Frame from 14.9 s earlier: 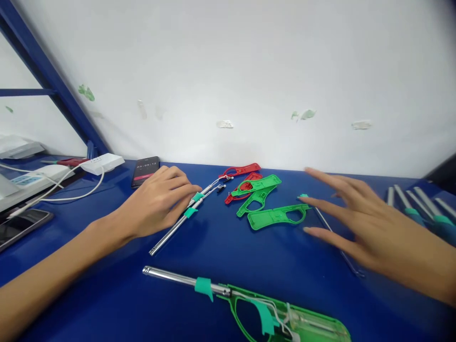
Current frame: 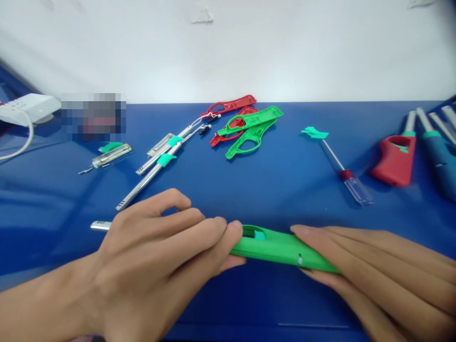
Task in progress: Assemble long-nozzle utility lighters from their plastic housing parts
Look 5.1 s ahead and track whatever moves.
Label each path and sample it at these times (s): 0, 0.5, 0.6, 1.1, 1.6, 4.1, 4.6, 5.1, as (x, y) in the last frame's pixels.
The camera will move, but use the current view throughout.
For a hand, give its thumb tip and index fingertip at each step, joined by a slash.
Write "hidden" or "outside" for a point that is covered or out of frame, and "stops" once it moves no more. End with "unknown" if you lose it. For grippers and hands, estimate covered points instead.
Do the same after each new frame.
green long-nozzle lighter: (262, 250) (255, 238) (257, 237) (265, 247) (258, 240) (308, 208) (354, 194) (311, 190)
green housing cover half: (281, 243) (274, 231) (277, 231) (284, 240) (275, 234) hidden hidden hidden
left hand: (224, 242)/(235, 240) (228, 232)/(234, 214) (226, 234)/(235, 210) (230, 244)/(235, 225) (231, 237)/(237, 217) (244, 180)/(302, 155) outside/(297, 188) outside/(300, 205)
right hand: (327, 278)/(303, 246) (350, 261)/(316, 235) (354, 272)/(317, 236) (316, 268)/(292, 226) (297, 284)/(285, 231) unknown

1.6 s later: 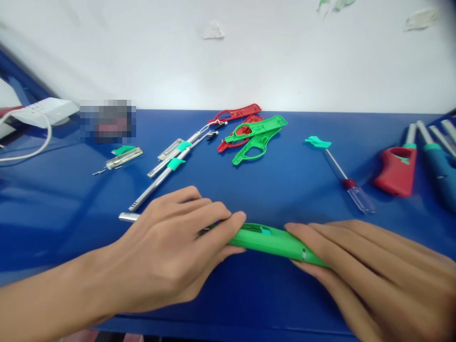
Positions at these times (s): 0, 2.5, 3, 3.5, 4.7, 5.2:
green long-nozzle lighter: (265, 244) (316, 213) (359, 202) (318, 197) (285, 200) (291, 208)
left hand: (241, 239)/(246, 221) (256, 186)/(311, 166) outside/(304, 195) outside/(307, 211) unknown

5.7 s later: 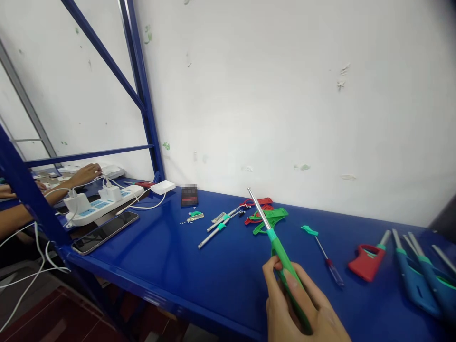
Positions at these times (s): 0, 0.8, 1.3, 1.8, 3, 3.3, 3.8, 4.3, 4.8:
green long-nozzle lighter: (282, 256) (288, 265) (288, 267) (290, 266) (265, 269) (261, 263) (262, 263) (270, 267) (290, 268)
left hand: (313, 290)/(287, 259) (313, 297)/(297, 262) (312, 300)/(300, 268) (313, 296)/(292, 262) (289, 281)/(275, 269) (278, 265)/(265, 259) (278, 265)/(267, 258) (288, 268)/(277, 262) (320, 286)/(302, 251)
right hand: (285, 286)/(274, 268) (290, 292)/(281, 263) (288, 294)/(278, 263) (292, 288)/(281, 262) (300, 310)/(284, 289) (296, 306)/(285, 286) (298, 309)/(286, 293) (295, 319)/outside (325, 299)/outside

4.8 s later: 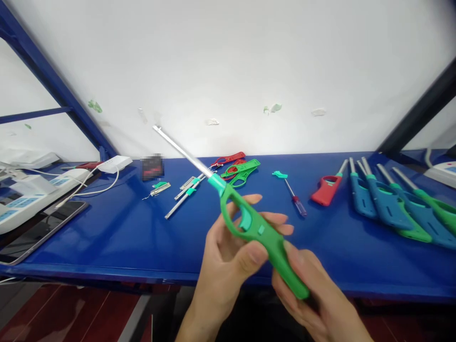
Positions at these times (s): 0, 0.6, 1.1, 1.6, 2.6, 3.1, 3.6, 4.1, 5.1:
green long-nozzle lighter: (249, 222) (250, 214) (242, 212) (237, 214) (229, 220) (196, 208) (196, 204) (191, 205) (195, 205)
left hand: (276, 241)/(262, 202) (268, 230)/(264, 209) (267, 235)/(260, 216) (258, 231)/(255, 214) (214, 213)/(228, 206) (226, 226)/(187, 211) (230, 217)/(205, 208) (235, 221)/(199, 204) (227, 218)/(199, 207)
right hand: (285, 242)/(291, 307) (274, 235)/(273, 294) (259, 252)/(248, 245) (256, 259)/(245, 229) (233, 226)/(228, 217) (198, 218)/(206, 207) unknown

